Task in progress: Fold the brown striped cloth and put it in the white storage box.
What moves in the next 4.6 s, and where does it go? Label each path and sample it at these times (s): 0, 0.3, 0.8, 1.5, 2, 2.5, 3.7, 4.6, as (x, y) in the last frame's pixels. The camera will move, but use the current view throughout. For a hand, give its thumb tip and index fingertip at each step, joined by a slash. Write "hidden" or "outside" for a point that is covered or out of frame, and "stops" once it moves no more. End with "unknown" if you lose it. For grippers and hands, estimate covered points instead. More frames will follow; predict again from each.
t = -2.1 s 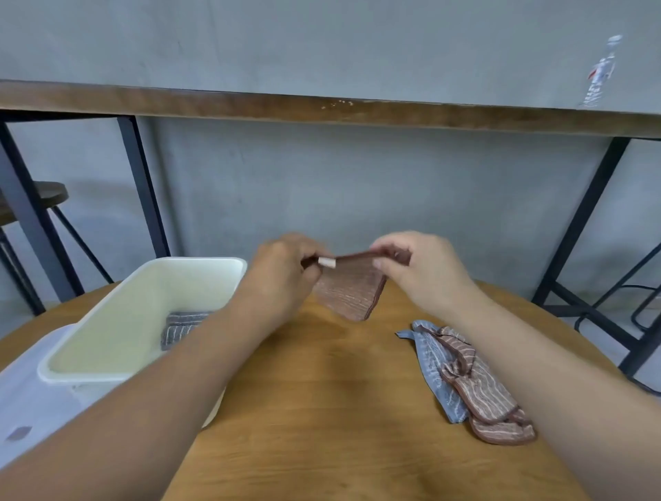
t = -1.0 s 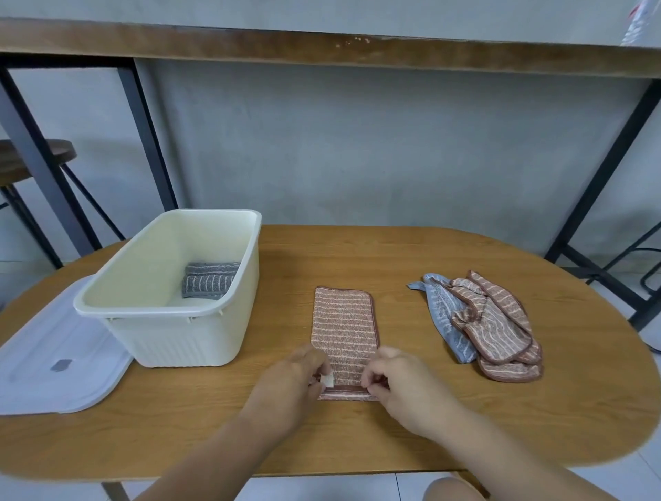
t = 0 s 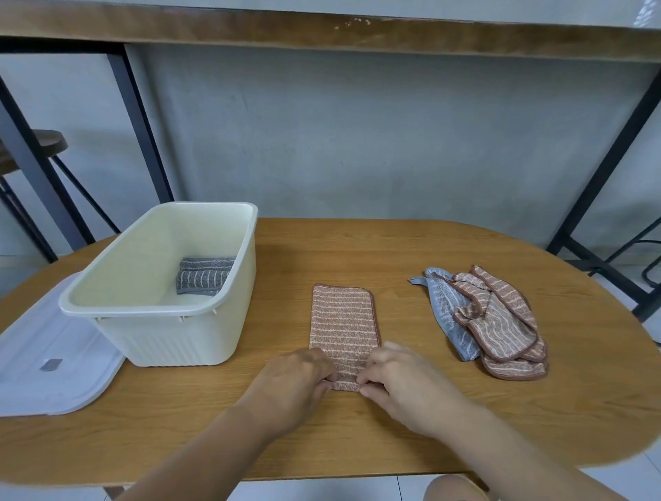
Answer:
brown striped cloth: (344, 336) (343, 337) (343, 332) (342, 326) (344, 322) (344, 318) (337, 307) (342, 292)
left hand: (333, 376)/(338, 376) (332, 367)/(340, 374) (337, 365)/(345, 366) (335, 354)/(335, 358) (345, 347)/(341, 337) (339, 337)/(335, 335) (330, 307)/(330, 318) (335, 288)/(338, 285)
right hand: (354, 381)/(350, 377) (356, 372)/(347, 370) (355, 370)/(345, 362) (354, 357)/(345, 344) (357, 346)/(348, 339) (354, 346)/(345, 334) (350, 324)/(343, 313) (351, 292)/(346, 288)

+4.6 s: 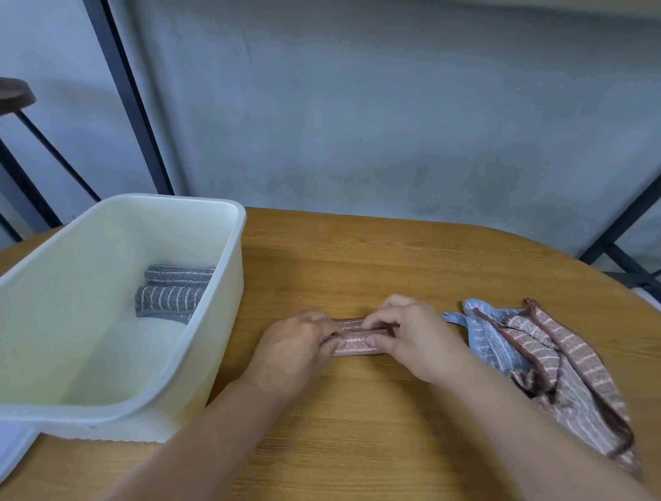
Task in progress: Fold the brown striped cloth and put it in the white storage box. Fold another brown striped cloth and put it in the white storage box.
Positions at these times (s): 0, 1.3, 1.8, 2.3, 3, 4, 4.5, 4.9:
brown striped cloth: (353, 338) (198, 219) (161, 324) (153, 324) stops
brown striped cloth: (568, 382) (568, 382) (568, 382) (568, 382) (537, 375) (505, 290) (390, 275) (372, 328)
left hand: (345, 332)/(348, 324) (155, 184)/(176, 190) (145, 302)/(153, 291) (146, 252)/(143, 250) (560, 444)/(558, 407) (566, 149)/(572, 159) (295, 156)/(295, 168) (279, 401)/(287, 404)
right hand: (366, 336)/(359, 329) (256, 233)/(245, 229) (194, 302)/(193, 290) (151, 239)/(158, 240) (587, 422)/(582, 424) (630, 292)/outside (543, 252)/(547, 253) (500, 406)/(511, 414)

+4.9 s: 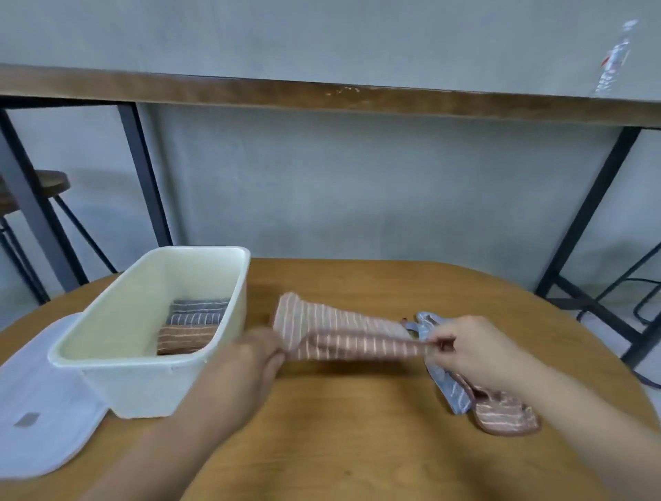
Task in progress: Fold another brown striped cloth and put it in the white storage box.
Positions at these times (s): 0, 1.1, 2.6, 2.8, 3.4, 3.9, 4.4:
brown striped cloth: (346, 333) (350, 375) (350, 260) (327, 356) (321, 391) (321, 388) (319, 384)
left hand: (283, 359)/(288, 361) (269, 350)/(268, 352) (324, 245)/(341, 237) (307, 406)/(328, 398) (305, 439)/(313, 441) (312, 438)/(316, 442) (309, 425)/(325, 422)
right hand: (425, 360)/(430, 362) (395, 355)/(402, 357) (380, 249)/(374, 245) (352, 387)/(344, 381) (343, 444)/(344, 439) (335, 445)/(334, 442) (333, 423)/(330, 428)

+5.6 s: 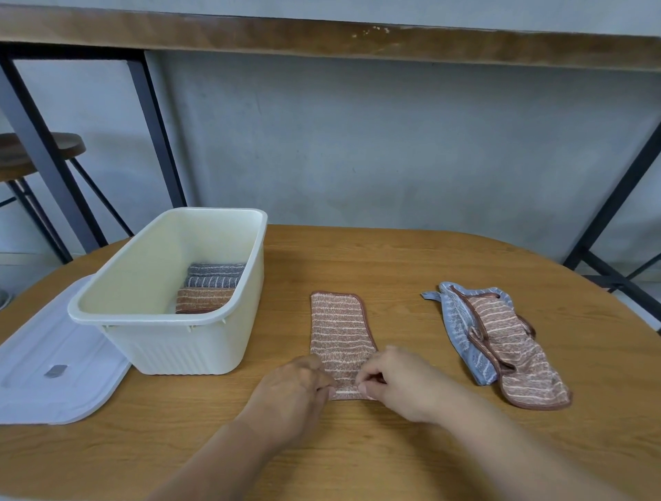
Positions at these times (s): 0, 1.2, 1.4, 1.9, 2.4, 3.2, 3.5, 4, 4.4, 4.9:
brown striped cloth: (342, 344) (339, 328) (337, 325) (337, 318) (335, 310) (338, 302) (339, 297) (339, 290) (342, 287) (326, 211)
left hand: (335, 377)/(338, 387) (340, 361)/(343, 351) (335, 347)/(339, 349) (337, 345)/(340, 333) (339, 336)/(334, 322) (333, 315)/(334, 304) (330, 295)/(331, 293) (326, 283)/(325, 282) (324, 293)/(328, 278) (294, 207)/(302, 196)
right hand: (357, 384)/(361, 392) (350, 357)/(342, 352) (349, 348)/(344, 346) (346, 343)/(339, 338) (344, 332)/(337, 325) (349, 313)/(346, 308) (347, 309)/(342, 295) (347, 286)/(344, 285) (348, 295)/(347, 276) (340, 228)/(335, 223)

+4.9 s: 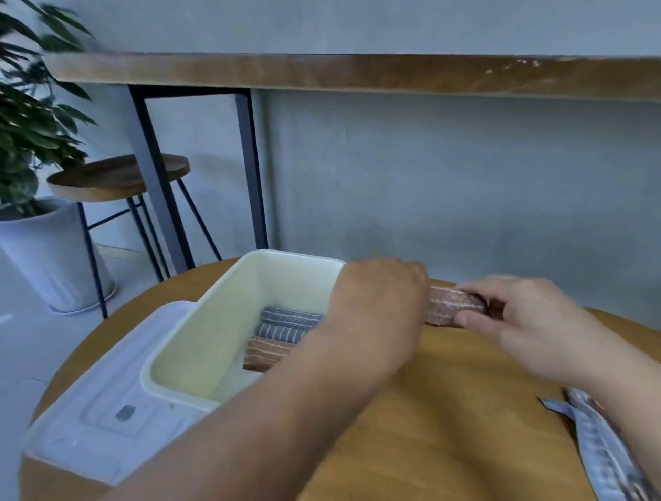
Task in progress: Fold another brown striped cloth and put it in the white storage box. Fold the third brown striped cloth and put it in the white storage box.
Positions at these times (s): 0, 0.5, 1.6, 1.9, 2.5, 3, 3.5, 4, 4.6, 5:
brown striped cloth: (447, 307) (264, 369) (263, 375) stops
brown striped cloth: outside outside outside outside outside (642, 459) (522, 391) (495, 311) (464, 464) (464, 456)
left hand: (398, 286)/(409, 270) (239, 349)/(248, 341) (497, 325)/(460, 332) outside outside outside (550, 235)/(533, 269) (430, 241)/(450, 288) outside (413, 425)/(411, 445)
right hand: (454, 317)/(447, 309) (283, 367)/(279, 335) (511, 315)/(548, 342) outside outside outside outside outside outside (581, 474)/(583, 484)

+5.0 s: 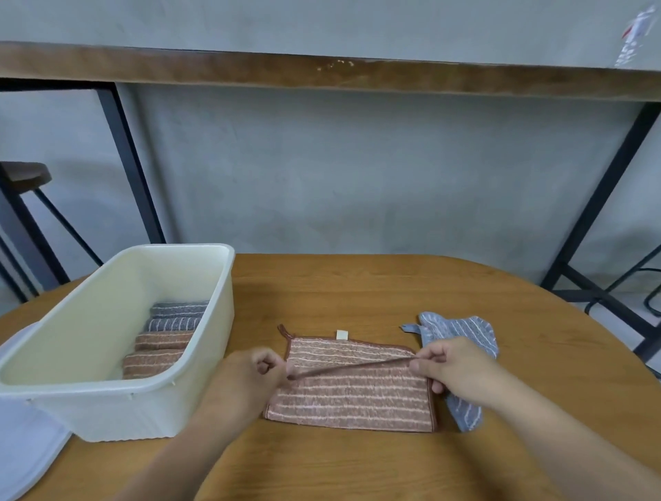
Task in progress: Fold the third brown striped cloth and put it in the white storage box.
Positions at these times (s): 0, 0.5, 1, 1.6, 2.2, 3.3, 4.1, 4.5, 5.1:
brown striped cloth: (353, 388) (357, 378) (362, 353) (353, 346) (325, 387) (322, 414) (321, 403) (320, 393) (320, 384)
left hand: (291, 364)/(288, 379) (303, 327)/(292, 342) (409, 345)/(385, 328) (325, 263)/(326, 272) (306, 455)/(309, 456) (305, 492)/(314, 485) (307, 460)/(318, 445) (297, 426)/(309, 425) (302, 407)/(311, 408)
right hand: (410, 364)/(412, 370) (405, 348)/(406, 348) (376, 310)/(374, 303) (377, 260)/(378, 271) (360, 446)/(349, 436) (343, 490)/(336, 470) (336, 463)/(328, 447) (339, 424)/(322, 425) (335, 412)/(319, 412)

